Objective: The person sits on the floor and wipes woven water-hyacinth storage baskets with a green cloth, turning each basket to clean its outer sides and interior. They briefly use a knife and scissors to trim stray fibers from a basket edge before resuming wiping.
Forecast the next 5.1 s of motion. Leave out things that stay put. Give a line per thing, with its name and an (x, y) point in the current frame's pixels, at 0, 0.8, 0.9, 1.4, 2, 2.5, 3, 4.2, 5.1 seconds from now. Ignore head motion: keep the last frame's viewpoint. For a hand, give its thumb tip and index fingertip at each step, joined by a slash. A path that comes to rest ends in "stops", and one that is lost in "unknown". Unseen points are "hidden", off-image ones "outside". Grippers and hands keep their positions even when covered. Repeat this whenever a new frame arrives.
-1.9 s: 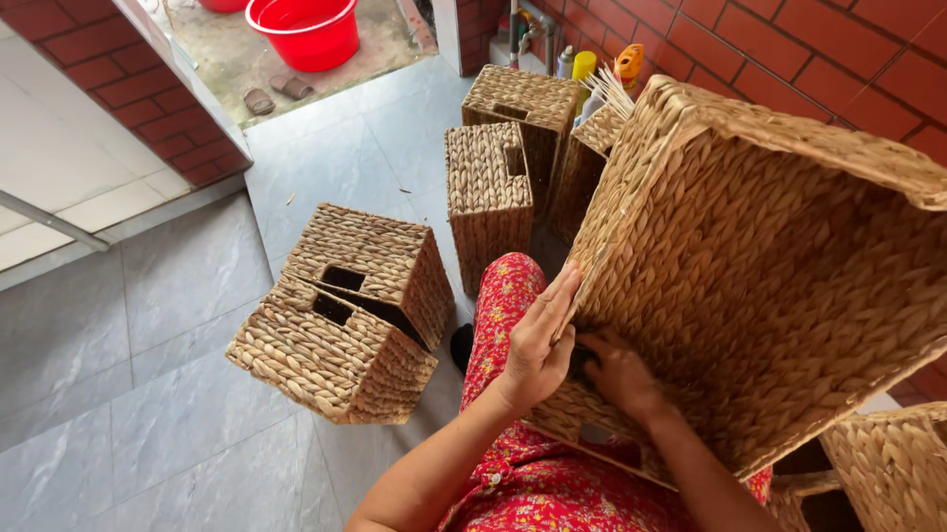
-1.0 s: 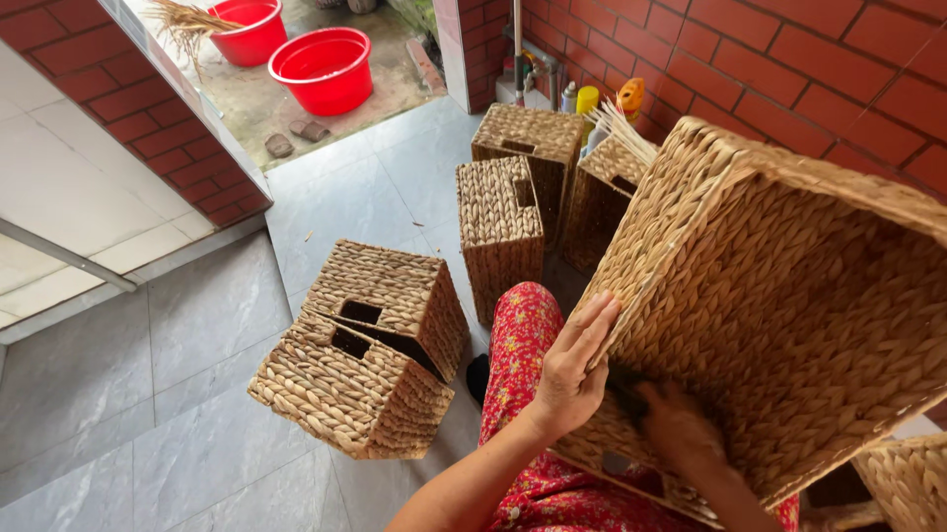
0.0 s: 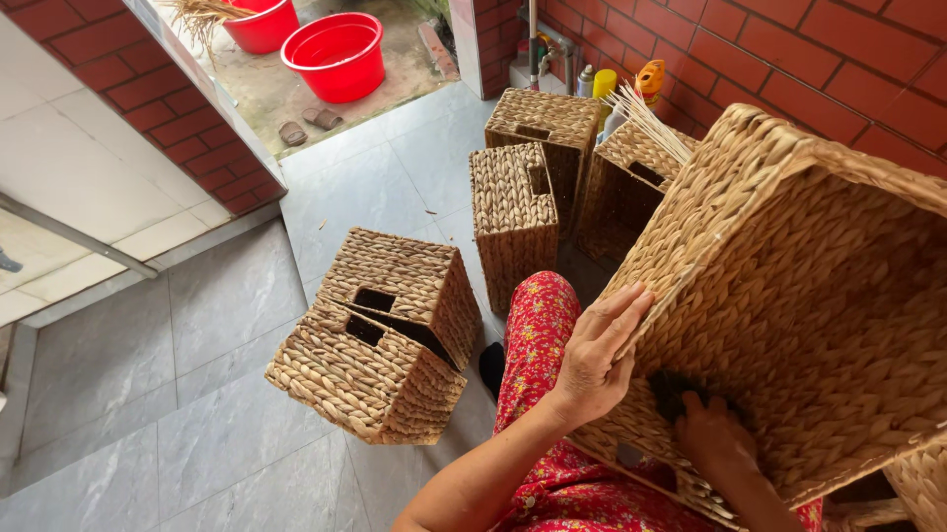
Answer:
large woven water-hyacinth basket: (784, 310) (804, 311) (808, 310) (811, 309) (800, 306) (798, 304) (800, 313) (799, 306) (786, 305)
dark green cloth: (675, 393) (683, 400) (667, 393) (691, 409) (653, 399) (661, 406) (700, 425) hidden (673, 402)
left hand: (623, 346)/(650, 295) (644, 353)/(672, 300) (647, 353)/(675, 302) (642, 353)/(664, 301) (633, 356)/(644, 315) (638, 351)/(650, 312) (648, 358)/(662, 314) (646, 344)/(660, 299) (645, 343)/(657, 297)
right hand: (679, 419)/(689, 399) (680, 420)/(692, 398) (650, 397)/(658, 378) (687, 426)/(697, 398) (626, 413)/(632, 385) (615, 394)/(619, 368) (705, 438)/(722, 425) (609, 389)/(607, 376) (605, 418)/(612, 381)

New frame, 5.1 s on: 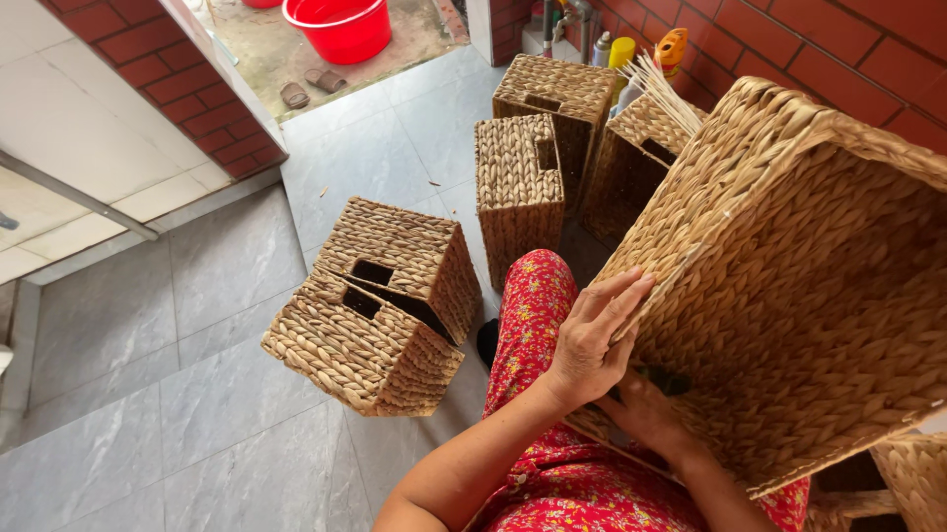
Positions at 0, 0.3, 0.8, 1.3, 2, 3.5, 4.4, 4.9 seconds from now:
large woven water-hyacinth basket: (781, 288) (781, 298) (788, 293) (789, 287) (807, 286) (792, 364) (725, 336) (741, 329)
dark green cloth: (661, 381) (661, 388) (678, 389) (662, 384) (648, 381) (736, 418) (719, 419) (597, 352)
left hand: (633, 321)/(647, 275) (638, 327)/(654, 282) (633, 323)/(646, 280) (593, 366)/(570, 308) (605, 379)/(554, 313) (578, 253)/(571, 222) (557, 231)/(543, 194) (538, 296)/(555, 240)
right hand: (592, 395)/(602, 358) (670, 405)/(690, 390) (605, 378)/(611, 343) (667, 412)/(684, 385) (653, 394)/(668, 374) (748, 444)/(774, 423) (705, 400)/(722, 378) (551, 342)/(561, 317)

